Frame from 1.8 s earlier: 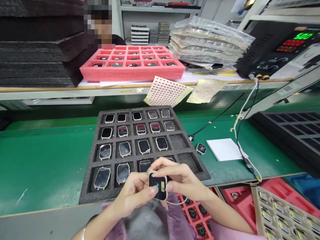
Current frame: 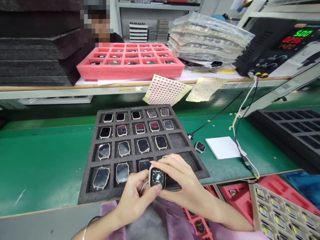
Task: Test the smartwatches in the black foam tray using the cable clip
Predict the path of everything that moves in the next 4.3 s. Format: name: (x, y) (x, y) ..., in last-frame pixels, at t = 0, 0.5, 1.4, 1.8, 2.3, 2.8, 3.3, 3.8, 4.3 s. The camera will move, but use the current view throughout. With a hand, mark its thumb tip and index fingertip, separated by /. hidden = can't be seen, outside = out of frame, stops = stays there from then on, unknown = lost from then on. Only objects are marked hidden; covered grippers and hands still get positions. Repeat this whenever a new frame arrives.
black test clip with white cable: hidden hidden hidden hidden hidden hidden (151, 168) (149, 162) (145, 177)
silver smartwatch: (158, 178) (158, 181) (156, 186) (154, 186) (159, 178) (162, 180) (187, 164) hidden hidden
silver smartwatch: (171, 163) (171, 163) (171, 163) (171, 163) (171, 163) (171, 163) (171, 163) (169, 165) (148, 164)
left hand: (162, 184)/(156, 190) (161, 187)/(159, 190) (159, 194)/(162, 195) (157, 194)/(161, 195) (163, 185)/(155, 192) (167, 187)/(164, 190) (160, 180)/(160, 174) (157, 179)/(157, 166) (158, 181)/(158, 168)
right hand: (154, 185)/(152, 165) (155, 189)/(151, 166) (166, 195)/(151, 172) (166, 188)/(149, 172) (160, 188)/(153, 165) (164, 190)/(160, 167) (195, 172)/(185, 156) (170, 174)/(166, 163) (151, 172)/(146, 158)

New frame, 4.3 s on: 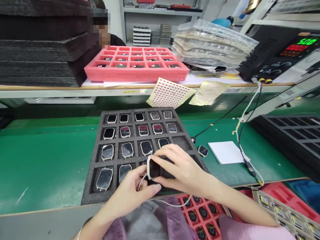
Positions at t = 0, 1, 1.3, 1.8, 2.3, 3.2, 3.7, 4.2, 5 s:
black test clip with white cable: (149, 180) hidden hidden (145, 169) (131, 166) hidden hidden hidden hidden
silver smartwatch: (154, 167) (151, 177) (152, 177) (171, 168) hidden hidden hidden (172, 161) (172, 161)
purple smartwatch: hidden hidden hidden hidden (146, 172) (130, 177) stops
left hand: (162, 184)/(162, 171) (157, 181)/(155, 187) (157, 181)/(154, 187) (148, 174)/(152, 177) (128, 165)/(138, 173) unknown
right hand: (156, 175)/(150, 161) (152, 189)/(144, 162) (152, 189)/(147, 162) (173, 175)/(167, 160) (148, 176)/(145, 169) (134, 186)/(127, 170) (131, 192)/(128, 166) (132, 182)/(126, 163) (130, 191)/(127, 165)

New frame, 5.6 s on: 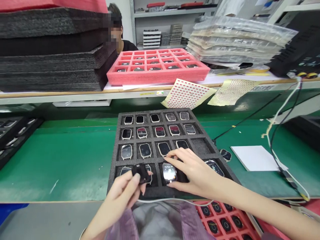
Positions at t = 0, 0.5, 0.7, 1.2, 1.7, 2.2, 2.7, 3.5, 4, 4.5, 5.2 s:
black test clip with white cable: (141, 173) (120, 167) (119, 163) (128, 167) hidden hidden hidden hidden (98, 178) (92, 182) (98, 171)
purple smartwatch: (170, 173) (166, 170) (165, 169) (162, 166) (162, 166) (162, 166) (162, 166) (162, 166) (162, 166) (162, 166) hidden
silver smartwatch: (149, 172) (141, 176) (140, 176) (127, 171) (126, 171) (126, 173) (128, 174) (128, 180) (136, 171) hidden hidden
silver smartwatch: (125, 172) (125, 172) (125, 172) (125, 172) (125, 172) (125, 172) (125, 172) (125, 172) (125, 172) (121, 172) (119, 169)
left hand: (141, 173)/(149, 176) (123, 173)/(130, 168) (123, 172)/(130, 163) (135, 180)/(141, 171) (141, 174)/(143, 177) (138, 176)/(138, 186) (138, 176)/(136, 189) (139, 182)/(138, 191) (94, 182)/(109, 176) (95, 185)/(105, 177) (98, 184)/(106, 165)
right hand: (171, 179)/(164, 160) (145, 183)/(143, 174) (147, 180)/(143, 171) (143, 175)/(132, 161) (137, 172)/(131, 165) (136, 181)/(126, 171) (133, 191)/(128, 168) (134, 189)/(126, 170) (143, 179)/(133, 164) (131, 179)/(123, 173) unknown

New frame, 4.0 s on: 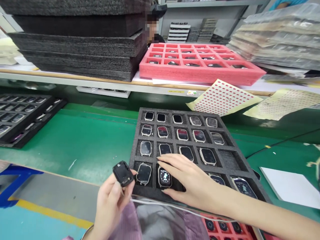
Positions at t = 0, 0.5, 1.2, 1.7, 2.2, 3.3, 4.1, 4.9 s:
black test clip with white cable: (123, 173) (115, 175) (124, 167) hidden hidden hidden hidden (131, 172)
silver smartwatch: (144, 173) (140, 170) (142, 167) (145, 165) (149, 169) (146, 171) stops
left hand: (122, 177)/(131, 173) (121, 180)/(126, 172) (126, 180)/(130, 161) (154, 178)/(156, 162) (155, 177)/(158, 168) (149, 173)/(150, 176) (148, 177)/(151, 179) (144, 186)/(141, 168)
right hand: (165, 184)/(156, 166) (149, 179)/(141, 171) unknown

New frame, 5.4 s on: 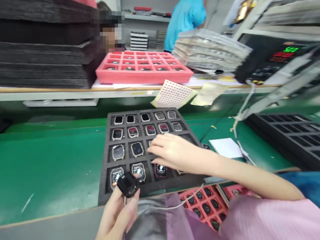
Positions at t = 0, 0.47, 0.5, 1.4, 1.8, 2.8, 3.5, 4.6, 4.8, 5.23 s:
black test clip with white cable: (128, 185) (151, 172) (151, 171) hidden hidden (153, 176) hidden hidden hidden (149, 164)
silver smartwatch: (206, 147) (213, 151) (213, 152) (157, 168) (157, 168) (158, 166) (153, 168) (148, 165) (147, 164) (155, 156)
left hand: (134, 194)/(130, 176) (160, 179)/(157, 166) (160, 179)/(158, 167) (165, 178)/(163, 166) (162, 171)/(162, 169) (168, 180)/(161, 183) (160, 172)/(159, 167) (150, 163)/(155, 177) (149, 161)/(154, 172) (146, 160)/(153, 174)
right hand: (154, 161)/(152, 153) (214, 156)/(208, 149) (213, 156)/(207, 149) (159, 172)/(148, 161) (157, 174)/(149, 162) (161, 174)/(152, 163) (157, 172)/(148, 161) (148, 176)/(143, 154) (150, 163)/(142, 154) (154, 163)/(150, 149)

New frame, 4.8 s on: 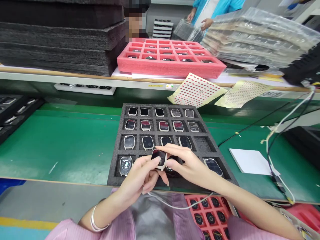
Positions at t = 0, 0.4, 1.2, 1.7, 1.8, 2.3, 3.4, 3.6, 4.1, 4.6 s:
black test clip with white cable: hidden (159, 159) (160, 159) (160, 159) (160, 159) (160, 159) hidden hidden (166, 167) (181, 177)
silver smartwatch: (158, 159) (169, 152) (163, 158) (167, 150) (168, 149) (172, 143) (160, 163) (161, 169) (181, 163) (245, 170)
left hand: (160, 156)/(163, 169) (157, 155)/(163, 170) (159, 156)/(162, 174) (157, 156)/(167, 169) (157, 156)/(167, 170) (158, 158)/(165, 172) (166, 167)/(170, 167) (168, 173)/(171, 172) (176, 181)/(174, 176) (196, 192)/(192, 174)
right hand: (161, 159)/(153, 148) (166, 160)/(163, 145) (162, 167)/(156, 150) (168, 149)/(159, 149) (170, 146)/(161, 150) (177, 137)/(168, 142) (163, 170)/(156, 156) (163, 173)/(155, 160) (181, 173)/(177, 154) (240, 166)/(243, 161)

